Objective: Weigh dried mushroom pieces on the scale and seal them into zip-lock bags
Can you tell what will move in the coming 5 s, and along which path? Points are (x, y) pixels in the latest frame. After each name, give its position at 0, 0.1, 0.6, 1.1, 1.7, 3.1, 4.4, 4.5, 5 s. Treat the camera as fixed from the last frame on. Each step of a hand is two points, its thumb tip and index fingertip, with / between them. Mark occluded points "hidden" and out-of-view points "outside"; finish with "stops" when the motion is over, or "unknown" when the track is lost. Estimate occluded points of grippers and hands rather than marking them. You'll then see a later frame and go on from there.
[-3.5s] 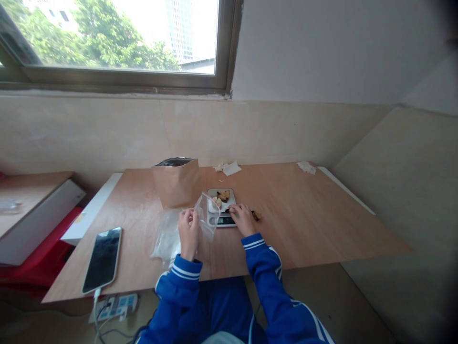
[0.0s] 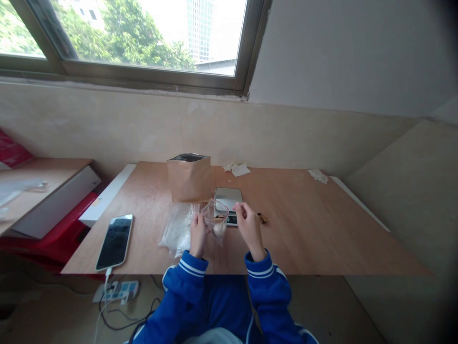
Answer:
clear zip-lock bag: (215, 220) (215, 220) (223, 219) (229, 227) (224, 231) (228, 231) (231, 232) (232, 230) (230, 234)
pale mushroom slice: (218, 228) (218, 227) (232, 224) (239, 234) (233, 236) (237, 237) stops
left hand: (204, 212)/(208, 213) (204, 212)/(207, 214) (209, 213)/(216, 220) (216, 214)/(221, 214) (205, 215)/(211, 221) (211, 216)/(212, 218) (217, 219)/(216, 219) stops
right hand: (237, 203)/(233, 211) (237, 209)/(231, 215) (234, 215)/(228, 213) (249, 215)/(235, 220) (238, 222)/(236, 223) (250, 221)/(247, 220) (249, 220)/(247, 221) (250, 221)/(248, 221) (245, 222)/(243, 221)

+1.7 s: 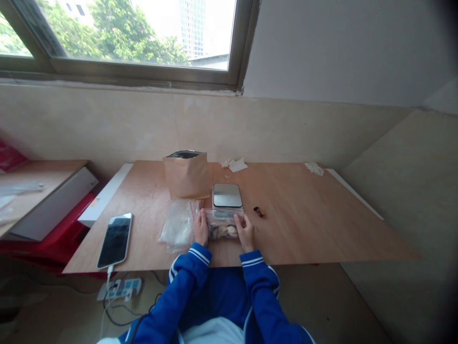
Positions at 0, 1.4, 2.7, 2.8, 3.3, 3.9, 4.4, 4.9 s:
left hand: (203, 211)/(210, 216) (210, 212)/(211, 214) (215, 215)/(214, 214) (217, 215)/(216, 214) (218, 216)/(217, 215) (219, 217)/(219, 216) stops
right hand: (236, 216)/(235, 218) (248, 214)/(245, 214) (247, 214)/(245, 215) (248, 215)/(246, 215) (243, 216)/(241, 215) (240, 217)/(239, 215) (238, 217)/(237, 215) (236, 219)/(235, 217)

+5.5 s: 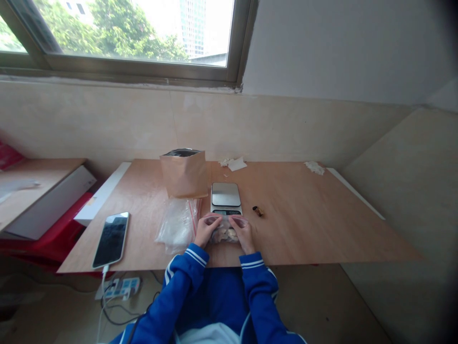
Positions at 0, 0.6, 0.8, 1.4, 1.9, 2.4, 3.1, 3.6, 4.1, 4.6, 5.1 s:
brown paper pouch: (184, 174) (184, 174) (184, 174) (184, 174) (184, 174) (184, 174) (184, 174) (184, 174) (184, 174) (186, 176) (190, 200)
clear zip-lock bag: (225, 229) (224, 232) (225, 232) (224, 230) (223, 228) (266, 194) stops
dark-rimmed mushroom piece: (258, 211) (258, 211) (258, 211) (258, 211) (258, 211) (258, 211) (227, 192) (224, 194) stops
left hand: (222, 218)/(222, 218) (223, 220)/(224, 219) (223, 220)/(224, 219) (221, 218)/(221, 218) (205, 210)/(218, 218) (209, 210)/(219, 222) (213, 212)/(221, 224) (214, 214)/(220, 225) (197, 194)/(192, 183) (174, 163)/(177, 162) (176, 210)/(181, 204)
right hand: (230, 219)/(229, 218) (227, 220)/(226, 221) (227, 220)/(226, 221) (229, 217)/(224, 218) (244, 212)/(232, 217) (281, 189)/(282, 189) (238, 185)/(236, 183) (258, 206)/(257, 202) (258, 232)/(251, 231) (219, 244)/(208, 241) (181, 237)/(176, 219)

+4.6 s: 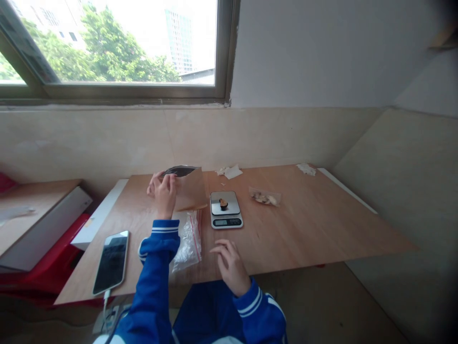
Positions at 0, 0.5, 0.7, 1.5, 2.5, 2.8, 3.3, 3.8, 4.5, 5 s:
brown paper pouch: (185, 189) (190, 212) (189, 213) (190, 211) (191, 211) (191, 212) (192, 209) (192, 209) (192, 206) (196, 203)
pale mushroom slice: hidden hidden hidden hidden hidden hidden hidden hidden (193, 220) (208, 198)
left hand: (172, 177)/(175, 176) (177, 224)/(181, 217) (178, 224)/(181, 218) (182, 220)/(184, 214) (186, 225)/(187, 217) (187, 225)/(188, 218) (188, 221)/(190, 214) (186, 221)/(190, 214) (187, 211)/(191, 205) (186, 200)/(188, 196)
right hand: (222, 255)/(211, 253) (184, 252)/(178, 233) (196, 243)/(185, 233) (188, 221)/(184, 210) (186, 221)/(185, 212) (187, 228)/(181, 223) (195, 224)/(190, 218) (190, 224)/(182, 217) (199, 220)/(193, 220) (214, 198)/(212, 196)

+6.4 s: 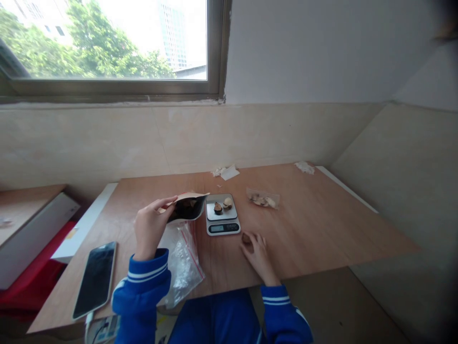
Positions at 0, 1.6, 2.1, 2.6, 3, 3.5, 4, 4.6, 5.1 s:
brown mushroom slice: (246, 239) (228, 212) stops
left hand: (173, 203)/(173, 197) (174, 222)/(174, 215) (176, 222)/(175, 216) (177, 222)/(175, 215) (176, 222)/(176, 215) (179, 221)/(179, 214) (173, 216)/(173, 209) (173, 214)/(173, 207) (176, 224)/(177, 216)
right hand: (243, 241)/(243, 231) (174, 228)/(167, 221) (175, 225)/(169, 217) (176, 216)/(171, 208) (183, 225)/(173, 214) (193, 229)/(179, 222) (225, 223)/(224, 220) (224, 220)/(213, 213) (177, 228)/(167, 224)

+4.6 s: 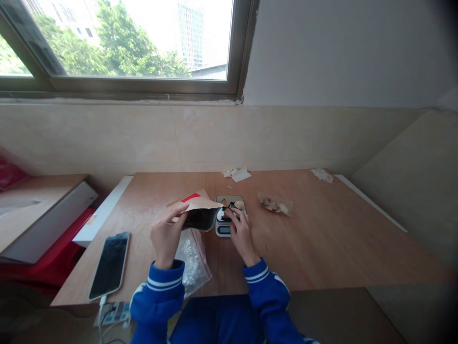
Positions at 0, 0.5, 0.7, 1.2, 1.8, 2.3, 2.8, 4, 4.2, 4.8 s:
brown paper pouch: (197, 208) (194, 209) (195, 210) (196, 210) (196, 210) (188, 206) (187, 194) (185, 187) stops
clear zip-lock bag: hidden hidden hidden hidden hidden hidden (190, 255) (189, 246) (199, 243) (203, 219)
small dark mushroom piece: hidden hidden hidden hidden (237, 222) (244, 206) (245, 212) (245, 212) (245, 212) hidden
left hand: (185, 212)/(186, 205) (188, 221)/(189, 214) (188, 221)/(189, 215) (189, 221)/(190, 213) (183, 212)/(183, 207) (173, 206)/(162, 202) (165, 180)/(161, 180) (203, 247)/(203, 254) (210, 242)/(209, 250) (201, 214)/(201, 223)
right hand: (235, 223)/(224, 215) (188, 225)/(179, 220) (185, 224)/(176, 220) (195, 234)/(192, 233) (240, 222)/(242, 220) (244, 205)/(247, 208) (259, 219)/(256, 220) (207, 246)/(205, 244) (212, 240)/(213, 241) (238, 213)/(241, 208)

